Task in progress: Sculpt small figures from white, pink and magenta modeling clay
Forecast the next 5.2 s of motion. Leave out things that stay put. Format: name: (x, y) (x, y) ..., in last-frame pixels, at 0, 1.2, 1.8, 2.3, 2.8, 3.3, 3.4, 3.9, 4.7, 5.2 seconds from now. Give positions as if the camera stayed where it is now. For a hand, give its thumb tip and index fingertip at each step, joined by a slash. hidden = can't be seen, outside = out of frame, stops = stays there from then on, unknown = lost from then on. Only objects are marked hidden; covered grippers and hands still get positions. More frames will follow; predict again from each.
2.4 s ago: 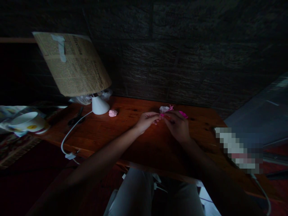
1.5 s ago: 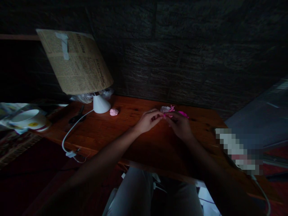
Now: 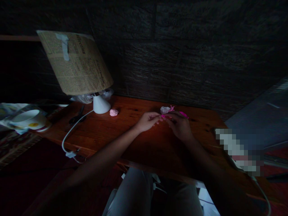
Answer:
small magenta clay cone: (163, 116) (165, 114) (165, 114) (165, 115) (165, 118) (161, 127) (161, 126) (163, 130) stops
magenta clay lump: hidden hidden hidden hidden (149, 121) (149, 119) (150, 118) (158, 117) (159, 121) (149, 109)
left hand: (163, 117)/(162, 119) (164, 117)/(164, 117) (165, 119)/(161, 116) (166, 119)/(162, 116) (158, 113)/(157, 111) (150, 124)/(151, 119) (152, 123)/(152, 117) (160, 123)/(159, 115) (161, 119)/(161, 116) (152, 108)/(152, 106)
right hand: (164, 117)/(162, 116) (164, 115)/(163, 114) (164, 117)/(163, 115) (165, 117)/(166, 116) (165, 116)/(165, 118) (161, 127)/(159, 128) (163, 129)/(158, 127) (161, 120)/(159, 120) (163, 120)/(163, 120) (170, 117)/(171, 118)

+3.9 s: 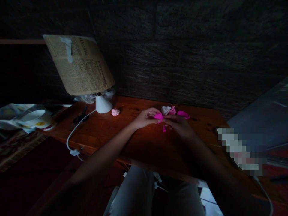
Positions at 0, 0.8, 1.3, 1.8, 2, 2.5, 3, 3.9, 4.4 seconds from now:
magenta clay lump: (158, 116) (160, 120) (150, 109) (155, 120) (157, 120) (157, 120) (158, 119) (159, 117) (154, 119)
left hand: (161, 122)/(160, 115) (161, 118)/(161, 115) (152, 108)/(153, 106) (160, 121)/(162, 117) (160, 117)/(163, 116) (160, 117)/(162, 115) (161, 119)/(161, 115) (159, 115)/(160, 113) (159, 118)/(158, 118)
right hand: (162, 120)/(159, 119) (164, 119)/(163, 120) (170, 116)/(171, 117) (169, 115)/(167, 112) (169, 116)/(168, 115) (165, 119)/(164, 117) (163, 119)/(160, 119) (165, 118)/(164, 117) (165, 117)/(163, 117)

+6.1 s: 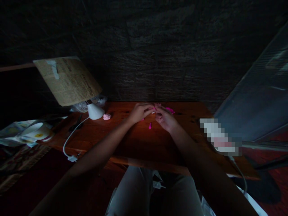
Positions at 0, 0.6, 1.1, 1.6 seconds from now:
left hand: (155, 112)/(156, 110) (151, 114)/(151, 115) stops
right hand: (154, 106)/(155, 106) (149, 114)/(150, 107) (150, 113)/(151, 109) (149, 112)/(150, 110)

